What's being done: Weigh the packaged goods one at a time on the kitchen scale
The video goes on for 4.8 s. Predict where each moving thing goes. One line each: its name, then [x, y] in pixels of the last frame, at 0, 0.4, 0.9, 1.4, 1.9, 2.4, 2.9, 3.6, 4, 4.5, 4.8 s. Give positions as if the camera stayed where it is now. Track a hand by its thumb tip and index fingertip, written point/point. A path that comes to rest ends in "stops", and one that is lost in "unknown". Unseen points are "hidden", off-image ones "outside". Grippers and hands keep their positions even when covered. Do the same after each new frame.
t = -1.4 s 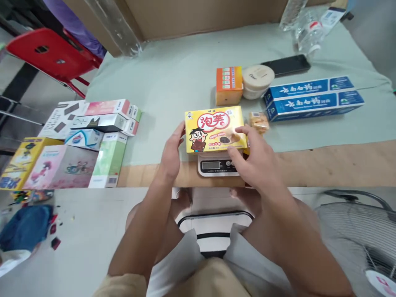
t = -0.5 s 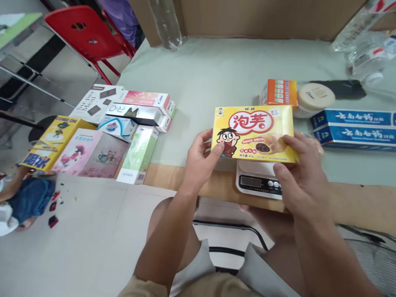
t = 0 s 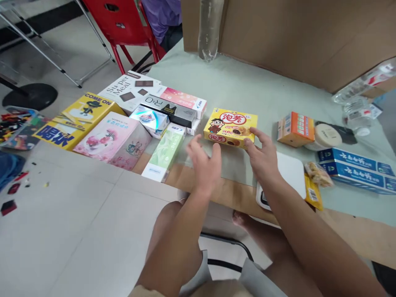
yellow cream puff box: [231, 128] [220, 127] stops
small clear-wrapped orange snack: [318, 174] [318, 174] [319, 171] [320, 168] [323, 165] [297, 173] [262, 161] [203, 148] [191, 146] [192, 143] [192, 143]
left hand: [217, 144]/[205, 135] [214, 142]/[214, 137] [253, 149]/[253, 154] [347, 198]/[342, 186] [354, 192]/[335, 170] [303, 180]/[289, 168] [272, 175]/[265, 166] [202, 163]/[203, 157] [197, 163]/[195, 156] [221, 170]/[217, 168] [295, 201]/[288, 205]
right hand: [244, 138]/[248, 129] [233, 141]/[235, 133] [310, 167]/[306, 163] [330, 180]/[331, 169] [337, 182]/[325, 167] [303, 188]/[303, 172] [264, 183]/[257, 165] [205, 174]/[197, 158] [197, 171]/[189, 158] [218, 177]/[211, 162] [290, 198]/[281, 193]

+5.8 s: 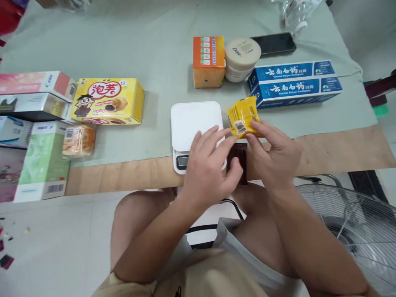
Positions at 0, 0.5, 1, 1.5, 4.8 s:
yellow snack packet: [243, 116] [185, 131] [183, 131] [117, 143] [100, 144]
left hand: [230, 157]/[236, 138] [175, 153]/[178, 136] [176, 143]/[181, 134] [101, 151]/[104, 143] unknown
right hand: [247, 133]/[242, 124] [198, 150]/[198, 138] [188, 152]/[186, 144] [115, 181]/[109, 159] [230, 154]/[225, 148]

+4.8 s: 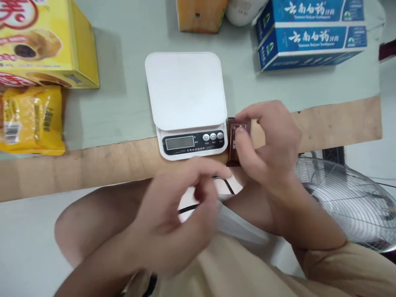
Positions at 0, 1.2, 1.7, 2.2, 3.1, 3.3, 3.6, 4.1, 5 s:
dark brown snack packet: [239, 141] [202, 100] [187, 108] [79, 124] [70, 121] stops
blue toothpaste box: [312, 45] [312, 45] [312, 45] [312, 45] [312, 45] [312, 45] [312, 45] [318, 43] [179, 70]
right hand: [237, 131]/[231, 124] [205, 83]/[216, 44] [189, 127]/[181, 110] [88, 174]/[86, 140] [92, 189]/[43, 187] [170, 160]/[146, 169] [293, 67]/[295, 42] [292, 63]/[304, 39] [200, 90]/[218, 15]

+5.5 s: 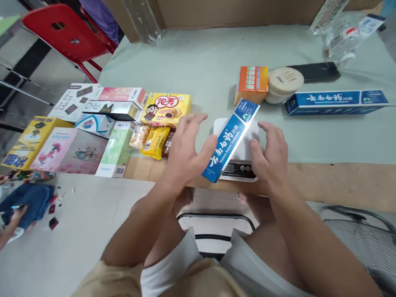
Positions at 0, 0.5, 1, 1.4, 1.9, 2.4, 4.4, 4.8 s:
blue toothpaste box: [231, 140] [226, 140] [196, 126] stops
blue toothpaste box: [335, 101] [335, 101] [335, 101] [335, 101] [335, 101] [335, 101] [298, 140] [267, 94]
white kitchen scale: [236, 148] [236, 148] [236, 148] [236, 148] [237, 147] [289, 149] [287, 155] [287, 155]
left hand: [216, 143]/[208, 122] [211, 155]/[216, 134] [186, 145]/[189, 124] [186, 150]/[192, 137] [242, 173]/[234, 147] [277, 175]/[275, 147] [260, 158]/[248, 127] [239, 173]/[207, 154]
right hand: [252, 140]/[253, 125] [206, 173]/[214, 137] [189, 161]/[187, 139] [195, 158]/[192, 140] [249, 149]/[252, 133] [303, 151]/[306, 138] [352, 145]/[357, 133] [257, 116]/[302, 63]

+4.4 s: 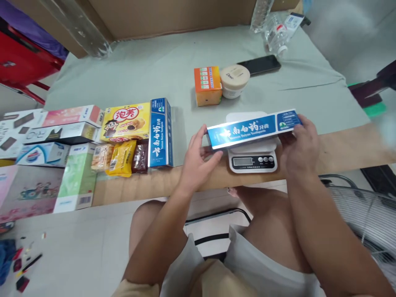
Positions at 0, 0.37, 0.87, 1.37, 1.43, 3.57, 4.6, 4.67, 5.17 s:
blue toothpaste box: [252, 130] [204, 95] [180, 127] [181, 130] stops
orange soap pack: [208, 85] [208, 85] [208, 85] [208, 85] [208, 85] [235, 72] [264, 120] [262, 120] [258, 104]
left hand: [223, 153]/[208, 126] [192, 176]/[157, 165] [160, 167]/[154, 149] [172, 168]/[174, 151] [171, 168]/[174, 151] [234, 58]/[221, 60] [255, 123]/[245, 125] [258, 126]/[249, 127] [246, 124]/[246, 102]
right hand: [293, 125]/[296, 113] [189, 119]/[224, 63] [171, 134]/[185, 109] unknown

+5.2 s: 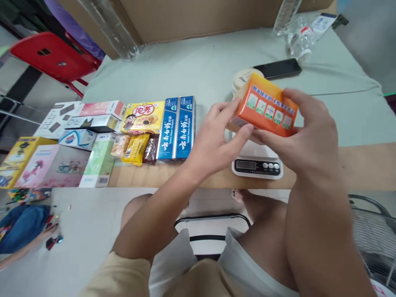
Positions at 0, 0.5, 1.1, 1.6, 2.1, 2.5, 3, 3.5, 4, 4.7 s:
orange soap pack: [264, 107] [139, 98] [133, 110] [130, 105] stops
round cream Dove jar: [244, 80] [244, 80] [244, 80] [244, 80] [244, 80] [247, 82] [280, 78] [273, 122] [271, 122] [195, 115]
left hand: [249, 126]/[252, 105] [99, 137]/[104, 124] [101, 135]/[115, 122] [115, 140]/[130, 122] [233, 87]/[228, 80] [247, 99]/[245, 71] [287, 104]/[274, 62] [280, 146]/[261, 97] [283, 146]/[258, 105] [208, 141]/[186, 102]
right hand: [247, 130]/[273, 94] [139, 123]/[144, 86] [129, 122]/[136, 98] [206, 111]/[214, 101] [248, 99]/[258, 88] [255, 94]/[265, 87] [303, 75]/[294, 73] [291, 94]/[285, 98] [290, 96]/[285, 106] [202, 135]/[198, 84]

